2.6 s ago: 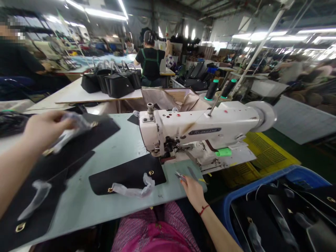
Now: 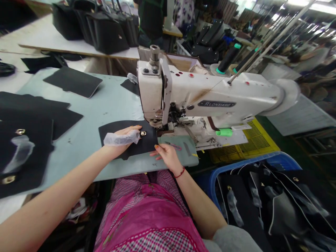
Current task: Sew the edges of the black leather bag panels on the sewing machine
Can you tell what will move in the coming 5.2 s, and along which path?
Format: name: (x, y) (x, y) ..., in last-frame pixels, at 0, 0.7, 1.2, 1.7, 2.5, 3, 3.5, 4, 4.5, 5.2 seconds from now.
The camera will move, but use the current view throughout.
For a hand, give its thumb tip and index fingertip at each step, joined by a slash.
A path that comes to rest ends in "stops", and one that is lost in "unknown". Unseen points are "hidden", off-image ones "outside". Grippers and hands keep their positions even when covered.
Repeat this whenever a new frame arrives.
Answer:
black leather bag panel with plastic-wrapped handle: (128, 139) (126, 139) (126, 138) (126, 137) (121, 137) (123, 139) (131, 134) (127, 136) stops
right hand: (155, 146)/(154, 151) (154, 143)/(153, 151) (155, 144)/(154, 152) (155, 144)/(153, 153) (155, 142)/(154, 153) (154, 134)/(153, 144) (154, 129)/(151, 140) (153, 129)/(152, 140) (160, 144)/(157, 153) (159, 151)/(157, 159)

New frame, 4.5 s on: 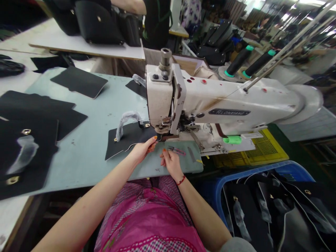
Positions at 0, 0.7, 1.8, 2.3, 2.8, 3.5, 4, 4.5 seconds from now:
black leather bag panel with plastic-wrapped handle: (130, 139) (131, 138) (136, 155) (136, 163) (142, 163) (153, 164) (153, 173) (154, 176)
right hand: (164, 149)/(160, 158) (163, 156)/(160, 164) (165, 155)/(164, 163) (153, 137)/(154, 148) (155, 139)/(158, 149) (160, 156)/(163, 164) (159, 161)/(159, 158) (162, 159)/(161, 165)

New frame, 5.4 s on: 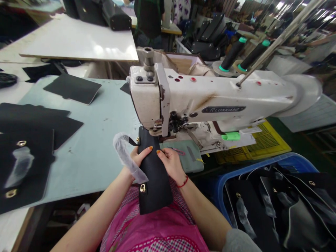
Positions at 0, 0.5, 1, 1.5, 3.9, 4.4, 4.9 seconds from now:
black leather bag panel with plastic-wrapped handle: (154, 170) (150, 160) (147, 151) (145, 147) (135, 141) hidden hidden
left hand: (152, 147)/(149, 145) (151, 139)/(148, 137) unknown
right hand: (157, 151)/(160, 158) (156, 143)/(156, 149) (155, 140)/(156, 148) (157, 138)/(158, 146) (155, 140)/(150, 148) (153, 161)/(151, 166) (153, 159)/(152, 164)

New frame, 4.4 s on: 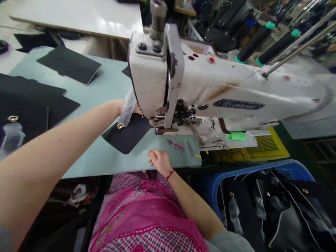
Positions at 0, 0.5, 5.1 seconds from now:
right hand: (151, 151)/(148, 157) (151, 150)/(149, 155) (253, 127)/(240, 120)

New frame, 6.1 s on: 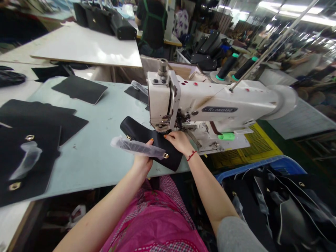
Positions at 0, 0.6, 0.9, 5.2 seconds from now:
black leather bag panel with plastic-wrapped handle: (151, 143) (150, 138) (149, 136) (139, 129)
left hand: (153, 140)/(153, 137) (150, 133)/(152, 129) unknown
right hand: (165, 136)/(168, 143) (163, 139)/(162, 146) (161, 139)/(162, 148) (157, 159)/(156, 168)

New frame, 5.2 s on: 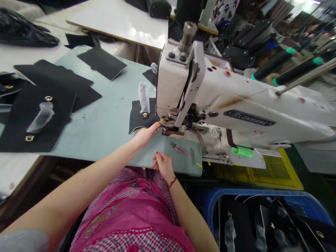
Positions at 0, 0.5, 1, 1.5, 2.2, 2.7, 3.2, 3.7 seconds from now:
black leather bag panel with plastic-wrapped handle: (145, 115) (140, 124) (134, 133) (134, 135) (138, 144) (135, 142) (126, 138) (129, 132)
right hand: (156, 152)/(153, 160) (164, 149)/(159, 152) (159, 128)/(156, 138) (158, 130)/(159, 141) (162, 138)/(166, 148) (161, 140)/(163, 152) (162, 137)/(164, 150) (162, 131)/(164, 143)

